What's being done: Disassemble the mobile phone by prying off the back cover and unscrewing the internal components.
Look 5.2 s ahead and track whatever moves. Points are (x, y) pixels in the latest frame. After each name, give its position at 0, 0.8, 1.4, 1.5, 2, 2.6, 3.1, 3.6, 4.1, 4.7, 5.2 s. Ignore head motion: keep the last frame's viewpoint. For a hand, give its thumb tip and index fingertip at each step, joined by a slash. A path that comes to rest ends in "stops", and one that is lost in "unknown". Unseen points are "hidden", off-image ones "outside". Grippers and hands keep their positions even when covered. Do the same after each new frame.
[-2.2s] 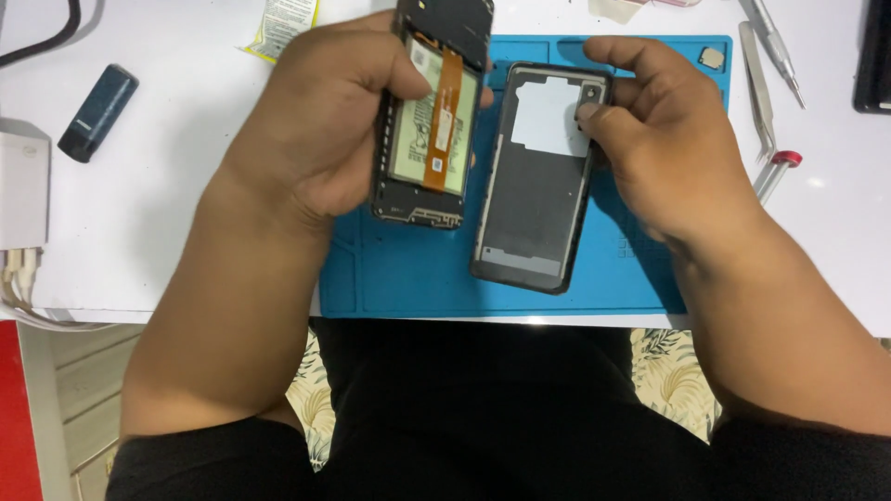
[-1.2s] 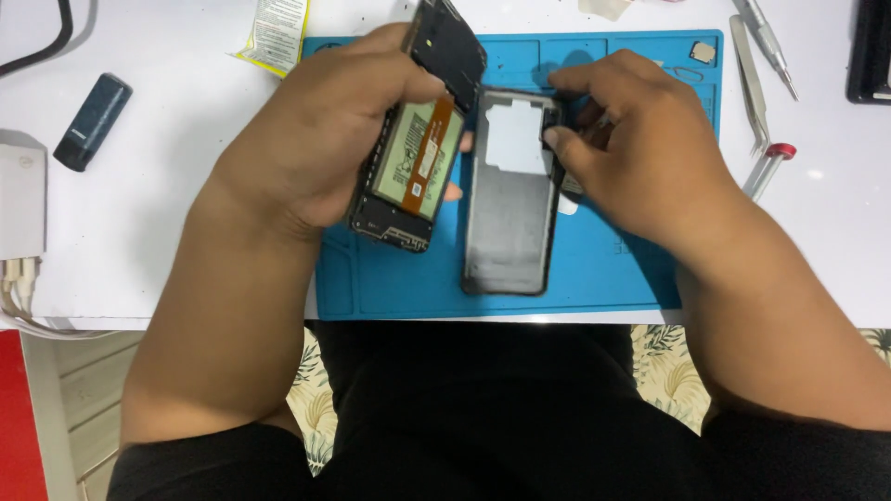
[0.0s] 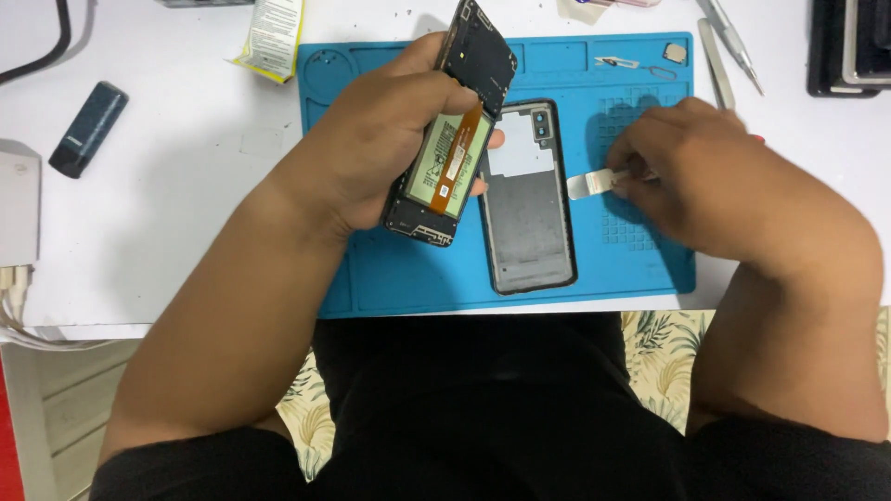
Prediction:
opened phone body with exposed battery: (452, 122) (451, 108) (460, 106) (463, 110) (486, 116) (502, 100) (507, 104) (506, 109) (508, 109) (475, 115) (467, 117)
red-capped precision screwdriver: hidden hidden (732, 191) (743, 198) (666, 110) (562, 150) (575, 154) (584, 150) (585, 150) (635, 113) (703, 121)
left hand: (470, 95)/(491, 68) (442, 25)/(489, 47) (401, 8)/(503, 37) (407, 13)/(500, 37) (427, 18)/outside (433, 59)/outside (447, 65)/outside (444, 77)/outside (447, 77)/outside (457, 73)/(485, 38) (377, 21)/(502, 28)
right hand: (622, 185)/(619, 178) (633, 172)/(654, 137) (745, 165)/(764, 214) (754, 165)/(770, 211) (670, 148)/(656, 128) (536, 211)/(560, 156) (549, 216)/(572, 163) (553, 219)/(573, 158) (550, 217)/(575, 155) (598, 114)/(604, 115) (774, 111)/(731, 83)

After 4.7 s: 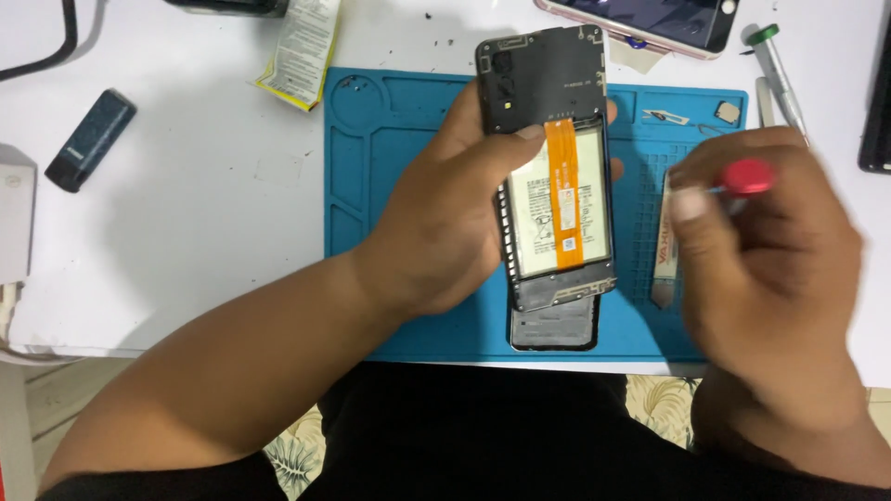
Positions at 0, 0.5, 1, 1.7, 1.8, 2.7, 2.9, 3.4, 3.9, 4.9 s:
opened phone body with exposed battery: (548, 170) (544, 175) (551, 172) (568, 203) (569, 210) (564, 211) (551, 203) (531, 195) (524, 227) (522, 236)
black phone back cover: (555, 264) (555, 264) (555, 264) (555, 264) (555, 264) (555, 264) (555, 264) (607, 228) (619, 234) (613, 238)
red-capped precision screwdriver: (734, 195) (796, 201) (767, 203) (789, 218) (798, 224) (802, 209) (695, 153) (673, 174) stops
left hand: (539, 128)/(568, 85) (464, 68)/(592, 78) (474, 71)/(598, 75) (526, 99)/(633, 128) (536, 102)/(638, 137) (531, 95)/(632, 131) (516, 89)/(617, 129) (538, 108)/(567, 130) (529, 179)/(540, 98) (517, 212)/(502, 148)
right hand: (684, 183)/(692, 186) (890, 211)/(834, 166) (843, 213)/(792, 178) (834, 239)/(766, 202) (802, 231)/(753, 211) (826, 206)/(742, 201) (679, 169)/(702, 188) (663, 185)/(697, 191) (678, 189)/(712, 197) (670, 188)/(704, 192)

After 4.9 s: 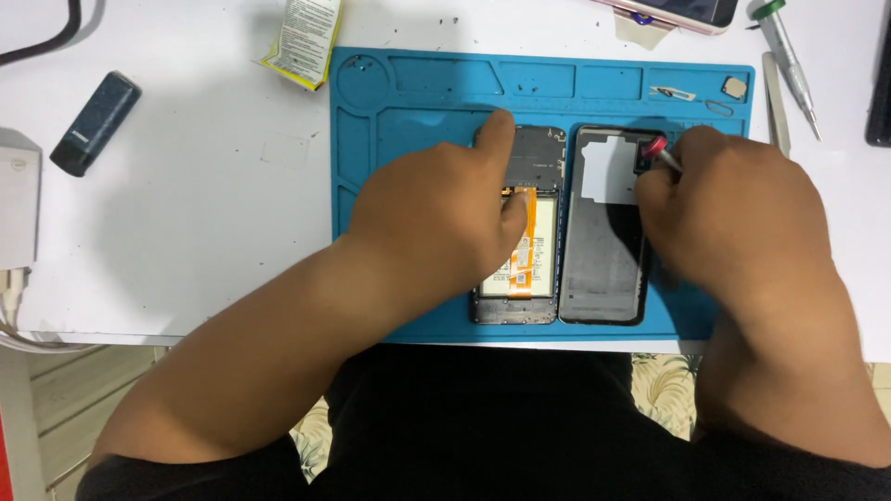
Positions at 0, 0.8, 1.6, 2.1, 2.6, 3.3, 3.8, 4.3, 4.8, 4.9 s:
red-capped precision screwdriver: (671, 161) (799, 119) (656, 164) (655, 172) (664, 164) (659, 170) (658, 172) (654, 183) (658, 183) (650, 179)
left hand: (514, 200)/(498, 137) (530, 196)/(496, 163) (527, 199)/(509, 145) (532, 201)/(515, 141) (531, 204)/(516, 149) (538, 204)/(518, 151) (533, 205)/(516, 152) (533, 203)/(520, 144) (495, 242)/(506, 139) (497, 243)/(509, 140)
right hand: (666, 175)/(699, 179) (786, 116)/(743, 88) (626, 180)/(655, 120) (638, 193)/(656, 135) (635, 182)/(674, 109) (632, 187)/(669, 121) (628, 189)/(666, 123) (615, 200)/(613, 169) (650, 200)/(615, 163) (624, 208)/(621, 156)

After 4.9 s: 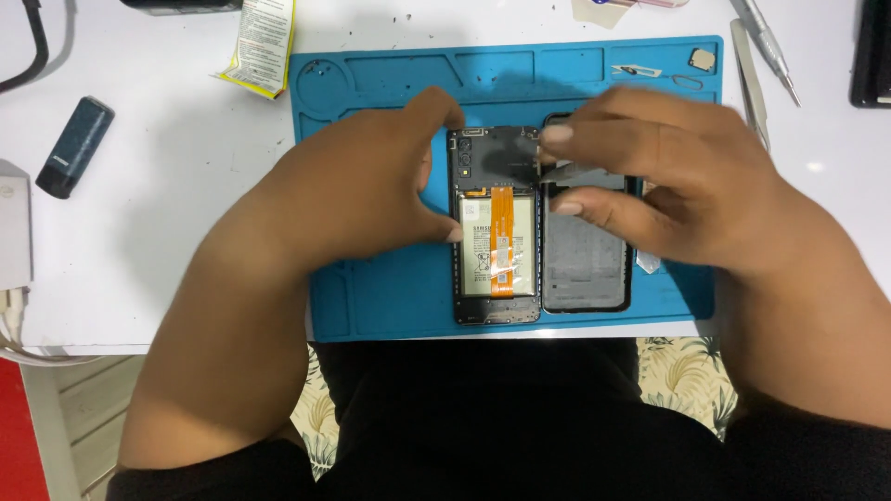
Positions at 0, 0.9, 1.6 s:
left hand: (451, 241)/(458, 136) (510, 185)/(511, 174) (514, 180)/(502, 184)
right hand: (565, 198)/(552, 146) (564, 198)/(559, 174) (566, 201)/(550, 174)

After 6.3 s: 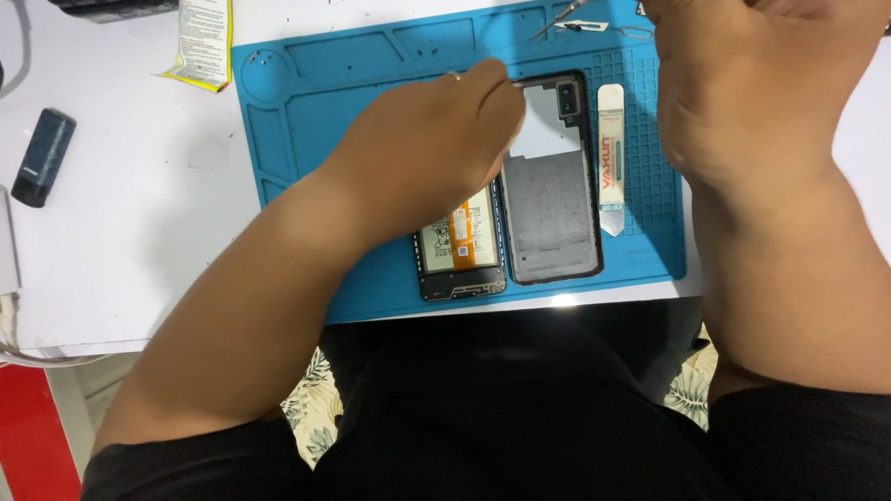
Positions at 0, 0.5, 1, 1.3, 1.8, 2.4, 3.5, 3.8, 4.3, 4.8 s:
red-capped precision screwdriver: hidden hidden (564, 14) (554, 37) (546, 65) (514, 66) (513, 76) (508, 90) (526, 65) (527, 89)
left hand: (489, 137)/(491, 132) (490, 129)/(507, 121) (409, 106)/(404, 85) (399, 117)/(396, 117) (401, 124)/(403, 123) (402, 124)/(412, 120) stops

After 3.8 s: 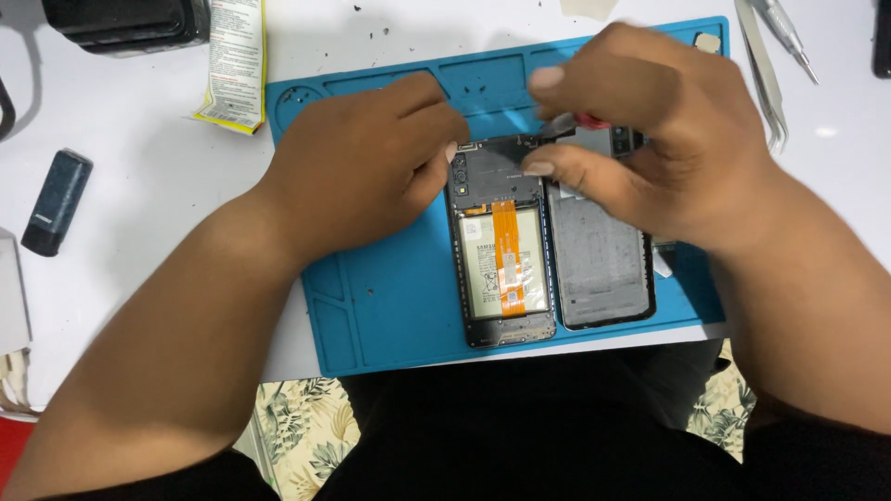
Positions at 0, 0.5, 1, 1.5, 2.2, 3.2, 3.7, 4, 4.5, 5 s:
red-capped precision screwdriver: (565, 124) (589, 101) (586, 124) (601, 94) (575, 126) (549, 138) (553, 129) (587, 105) (576, 125) (575, 115)
right hand: (528, 168)/(554, 86) (575, 110)/(579, 40) (554, 137)/(576, 83) (591, 111)/outside (532, 145)/(547, 116) (553, 129)/(565, 124) (551, 131)/(568, 119) (573, 113)/(582, 93) (560, 142)/(567, 128) (568, 137)/(569, 99)

